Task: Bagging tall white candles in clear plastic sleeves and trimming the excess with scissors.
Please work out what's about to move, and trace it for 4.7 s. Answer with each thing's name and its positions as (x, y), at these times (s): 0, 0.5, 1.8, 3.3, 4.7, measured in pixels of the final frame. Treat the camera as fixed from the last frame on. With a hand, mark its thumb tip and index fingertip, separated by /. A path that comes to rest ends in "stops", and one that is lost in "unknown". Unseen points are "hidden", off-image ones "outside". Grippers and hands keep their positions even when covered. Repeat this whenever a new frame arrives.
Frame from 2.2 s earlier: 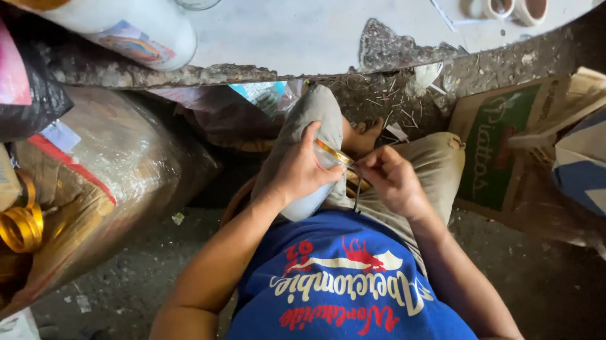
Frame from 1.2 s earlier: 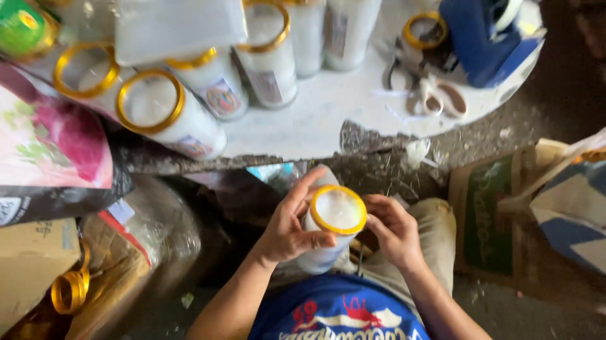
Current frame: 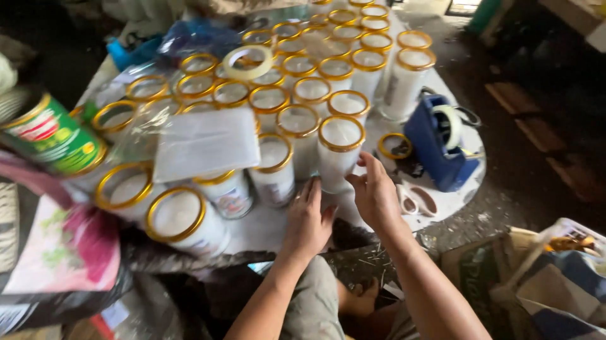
white gold-rimmed candle: (365, 77) (365, 77) (385, 311) (380, 131) (383, 140)
left hand: (334, 207)/(320, 178) (341, 214)/(347, 189) (357, 308)/(349, 285) (293, 207)/(257, 185) (201, 153)/(176, 168)
right hand: (348, 174)/(361, 155) (374, 88)/(380, 55) outside/(451, 304) (364, 154)/(406, 110) (389, 229)/(399, 209)

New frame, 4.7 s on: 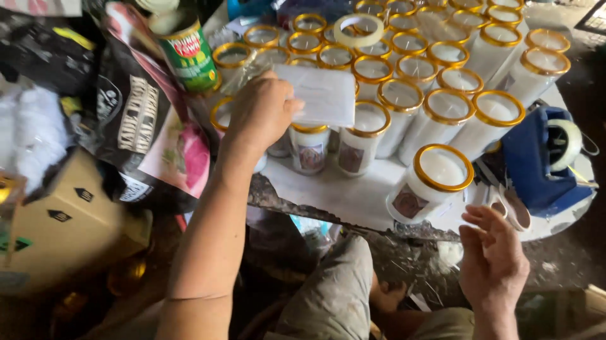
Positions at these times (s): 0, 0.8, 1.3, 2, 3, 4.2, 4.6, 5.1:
clear plastic sleeve: (248, 74) (279, 16) (473, 287) (422, 289) (420, 270) (418, 329) (423, 336) (444, 303)
white-handled scissors: (502, 198) (502, 198) (502, 198) (502, 198) (505, 192) (498, 338) (522, 324) (505, 313)
left hand: (300, 105)/(276, 112) (260, 4)/(259, 28) (461, 280)/(460, 301) (400, 258)/(408, 254) (397, 235)/(398, 237) (431, 297)/(436, 304) (443, 304)/(450, 308) (399, 299)/(404, 303)
right hand: (464, 226)/(482, 209) (474, 259)/(486, 240) (514, 254)/(421, 220) (413, 317)/(411, 287) (505, 212)/(505, 199) outside outside/(486, 301) (478, 320)/(502, 290)

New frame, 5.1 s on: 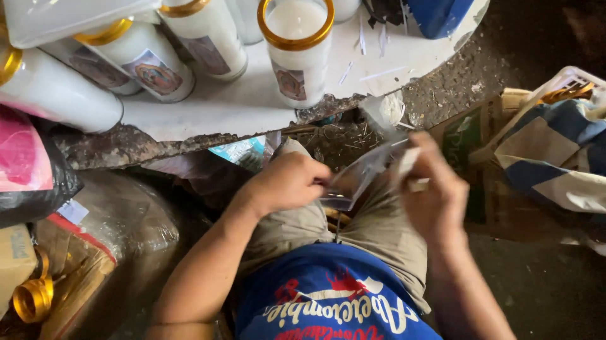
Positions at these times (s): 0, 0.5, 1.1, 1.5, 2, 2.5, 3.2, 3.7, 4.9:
clear plastic sleeve: (360, 175) (357, 167) (374, 150) (372, 162) (334, 166) (337, 154) outside outside outside
white-handled scissors: (402, 162) (406, 165) (404, 209) (410, 204) (419, 65) (410, 41) stops
left hand: (324, 188)/(331, 189) (336, 161)/(338, 160) (374, 165)/(362, 173) (367, 186)/(364, 191) (320, 181)/(315, 179) (340, 173)/(337, 172) (366, 17)/outside (254, 16)/outside (307, 79)/(252, 8)
right hand: (399, 173)/(411, 137) (386, 172)/(417, 138) (412, 225)/(373, 213) (422, 210)/(381, 206) (424, 84)/(435, 67) (375, 140)/(374, 140) outside/(467, 17) outside (312, 74)/outside

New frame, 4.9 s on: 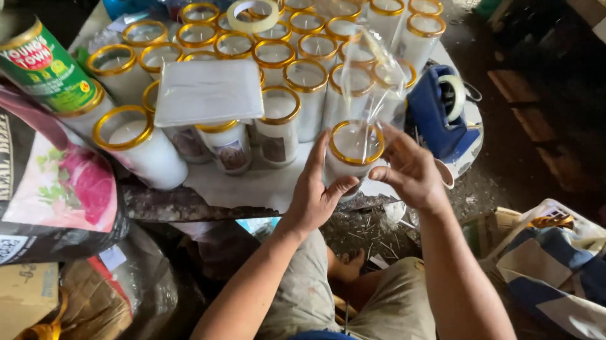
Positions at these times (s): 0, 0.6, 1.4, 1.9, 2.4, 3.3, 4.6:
white gold-rimmed candle with picture: (352, 159) (352, 163) (340, 186) (354, 206) (333, 162) (341, 168) (354, 184)
clear plastic sleeve: (367, 85) (368, 95) (336, 97) (352, 117) (318, 103) (356, 109) (354, 151)
left hand: (358, 180)/(325, 128) (368, 181)/(332, 110) (366, 208)/(326, 143) (384, 254)/(380, 197) (346, 160)/(322, 118) (340, 180)/(305, 86) (381, 234)/(361, 174)
right hand: (362, 177)/(372, 124) (350, 199)/(353, 160) (354, 235)/(353, 197) (373, 259)/(376, 199) (342, 210)/(359, 180) (354, 206)/(380, 152) (353, 221)/(382, 183)

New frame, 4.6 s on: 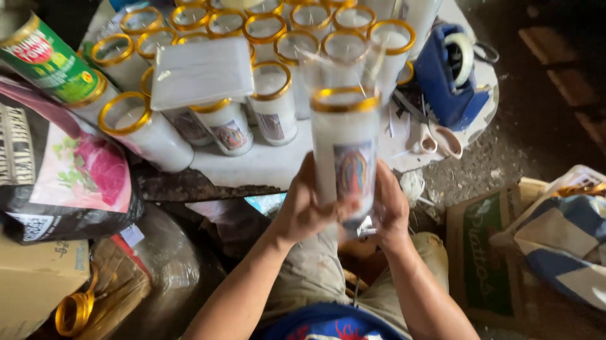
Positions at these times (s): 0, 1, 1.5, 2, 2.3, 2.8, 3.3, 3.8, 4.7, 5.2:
white gold-rimmed candle with picture: (346, 156) (282, 256) (308, 260) (312, 270) (296, 323) (313, 272) (326, 266) (333, 261) (320, 274) (315, 274)
clear plastic sleeve: (344, 123) (295, 294) (308, 260) (317, 272) (309, 323) (330, 265) (337, 257) (339, 254) (320, 270) (317, 263)
left hand: (369, 203)/(350, 145) (270, 243)/(300, 250) (313, 257)/(301, 259) (324, 257)/(318, 254) (304, 301)/(343, 302) (350, 271)/(354, 243) (350, 277)/(345, 238) (349, 283)/(344, 238) (333, 302)/(324, 263) (326, 305)/(321, 253)
right hand: (349, 195)/(375, 155) (304, 313)/(305, 301) (300, 260)/(307, 254) (312, 272)/(319, 278) (307, 328)/(309, 315) (351, 239)/(347, 236) (346, 239)/(348, 241) (340, 238)/(342, 237) (472, 71)/(490, 48) (477, 106)/(484, 89)

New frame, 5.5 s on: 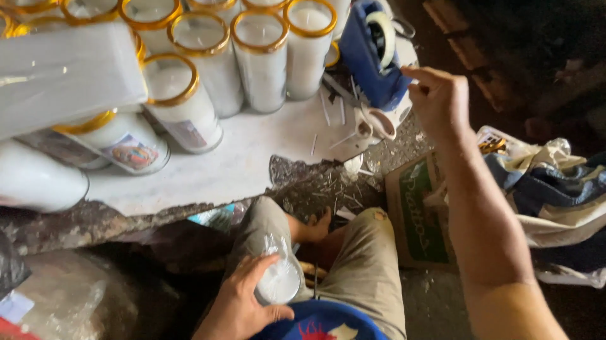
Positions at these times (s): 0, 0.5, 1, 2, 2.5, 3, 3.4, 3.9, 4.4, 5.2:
white gold-rimmed candle with picture: (276, 280) (264, 287) (276, 283) (268, 287) (260, 282) (258, 291) (247, 285) (265, 281) (263, 283) (265, 246)
clear plastic sleeve: (276, 269) (266, 286) (278, 275) (267, 277) (256, 271) (264, 279) (248, 282) (265, 281) (263, 283) (265, 246)
white-handled scissors: (367, 115) (367, 115) (367, 115) (365, 104) (354, 211) (295, 269) (313, 242) (348, 101) (343, 116) (343, 116)
left hand: (296, 316)/(278, 257) (250, 262)/(285, 245) (279, 277)/(275, 254) (249, 295)/(263, 264) (265, 272)/(259, 267) (264, 268)/(258, 277) (241, 249)/(252, 252) (270, 272)/(270, 275) (263, 294)/(269, 275) (284, 261)/(268, 240)
right hand: (412, 83)/(404, 67) (271, 274)/(240, 252) (310, 276)/(308, 265) (368, 115)/(378, 106) (374, 241)/(360, 202) (312, 283)/(290, 262) (329, 255)/(317, 241) (354, 124)/(360, 118) (414, 43)/(422, 17) (422, 79)/(410, 63)

